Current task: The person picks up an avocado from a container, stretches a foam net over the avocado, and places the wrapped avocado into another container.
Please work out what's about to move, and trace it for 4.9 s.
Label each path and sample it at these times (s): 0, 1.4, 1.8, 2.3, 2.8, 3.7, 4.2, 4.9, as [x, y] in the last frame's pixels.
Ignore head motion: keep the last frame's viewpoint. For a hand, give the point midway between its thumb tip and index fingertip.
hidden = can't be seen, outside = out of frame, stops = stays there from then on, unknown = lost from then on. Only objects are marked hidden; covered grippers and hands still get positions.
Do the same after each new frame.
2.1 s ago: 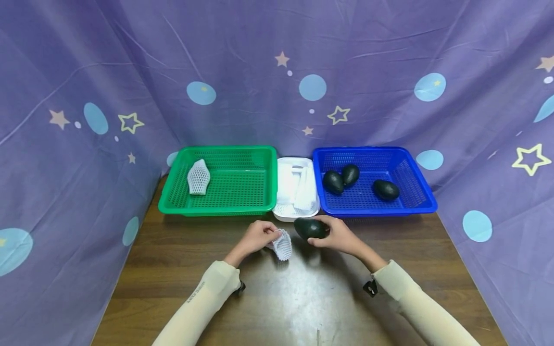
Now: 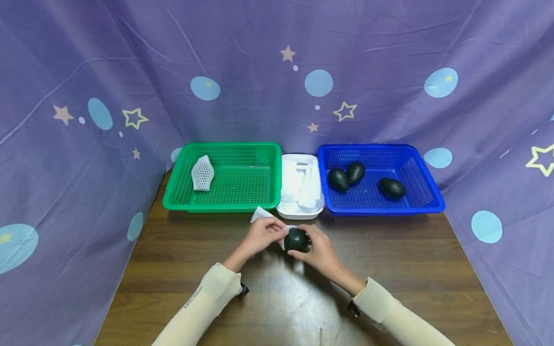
white foam net: [269, 222] [276, 222] [275, 222] [275, 222] [277, 227] [285, 229] [282, 232] [285, 234]

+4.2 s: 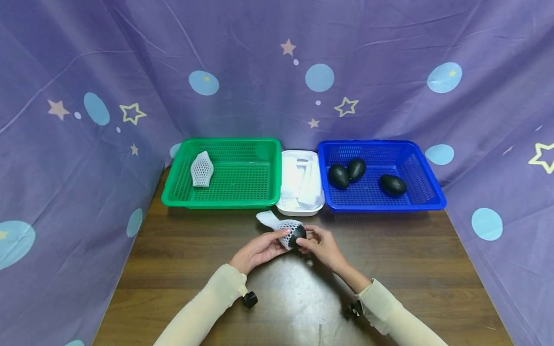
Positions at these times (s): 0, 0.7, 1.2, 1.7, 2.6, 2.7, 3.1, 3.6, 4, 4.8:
white foam net: [282, 229] [285, 231] [286, 228] [286, 227] [288, 227] [287, 226] [286, 226] [287, 228] [288, 231] [296, 226]
left hand: [283, 232] [287, 235] [288, 235] [288, 229] [295, 232] [294, 234] [283, 226] [287, 231] [289, 238] [290, 238]
right hand: [293, 234] [285, 239] [289, 238] [291, 240] [289, 240] [289, 242] [290, 240] [292, 237] [291, 245] [296, 249]

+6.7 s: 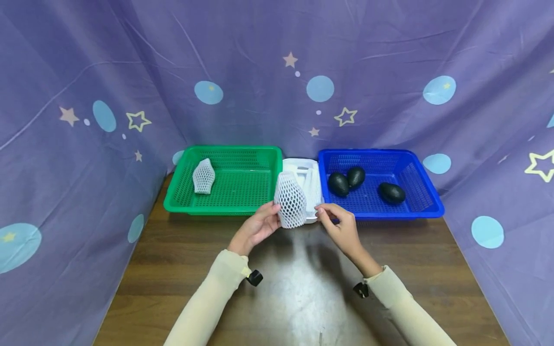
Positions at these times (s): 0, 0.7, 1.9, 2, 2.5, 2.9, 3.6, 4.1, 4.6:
dark green avocado: [291, 200] [296, 195] [290, 192] [288, 192] [278, 188] [270, 182] [255, 167] [240, 156] [226, 158]
white foam net: [291, 200] [296, 195] [290, 192] [288, 192] [278, 188] [270, 182] [255, 167] [240, 155] [226, 157]
left hand: [279, 203] [285, 198] [278, 195] [277, 194] [268, 190] [260, 185] [246, 169] [227, 156] [217, 157]
right hand: [312, 210] [316, 204] [318, 194] [317, 192] [320, 186] [330, 174] [343, 165] [349, 166] [371, 174]

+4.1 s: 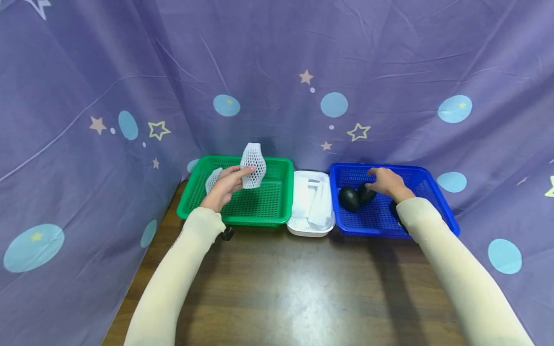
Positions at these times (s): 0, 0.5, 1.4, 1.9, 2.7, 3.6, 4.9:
dark green avocado: [253, 167] [239, 168] [235, 176] [234, 182] [236, 185] [238, 186] [240, 187]
white foam net: [253, 166] [239, 168] [235, 175] [234, 181] [237, 184] [238, 185] [240, 187]
dark green avocado: [405, 210] [405, 210] [405, 208] [403, 207] [401, 208] [400, 209] [395, 185]
left hand: [241, 167] [230, 167] [225, 174] [221, 179] [226, 184] [224, 185] [246, 171]
right hand: [361, 181] [383, 190] [394, 202] [393, 207] [393, 210] [392, 212] [381, 185]

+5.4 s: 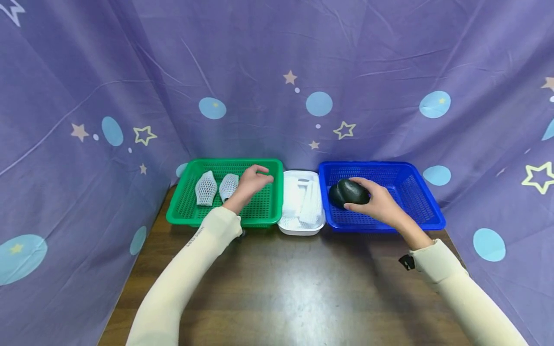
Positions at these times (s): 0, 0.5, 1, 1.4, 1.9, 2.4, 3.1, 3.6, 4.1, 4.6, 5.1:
dark green avocado: [352, 193] [329, 221] [312, 248] [305, 256] [303, 260] stops
white foam net: [310, 203] [310, 203] [310, 203] [310, 203] [310, 203] [310, 203] [310, 203] [310, 203] [309, 209] [305, 199] [301, 196]
left hand: [264, 175] [276, 184] [282, 194] [288, 196] [293, 198] [299, 198] [302, 198] [306, 196] [304, 197] [296, 197] [286, 193]
right hand: [341, 192] [317, 221] [300, 248] [296, 257] [295, 260] stops

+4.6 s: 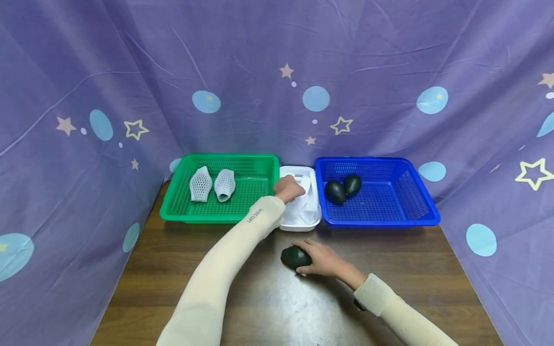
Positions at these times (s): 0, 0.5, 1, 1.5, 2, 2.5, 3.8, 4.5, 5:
white foam net: [301, 195] [297, 192] [291, 186] [283, 199] [274, 208] [273, 220] [270, 248] [274, 249] [276, 253]
left hand: [292, 193] [282, 189] [277, 187] [269, 196] [259, 206] [257, 219] [256, 248] [258, 248] [262, 250]
right hand: [288, 256] [287, 255] [288, 256] [288, 254] [288, 254] [288, 254] [288, 254] [278, 255] [274, 260]

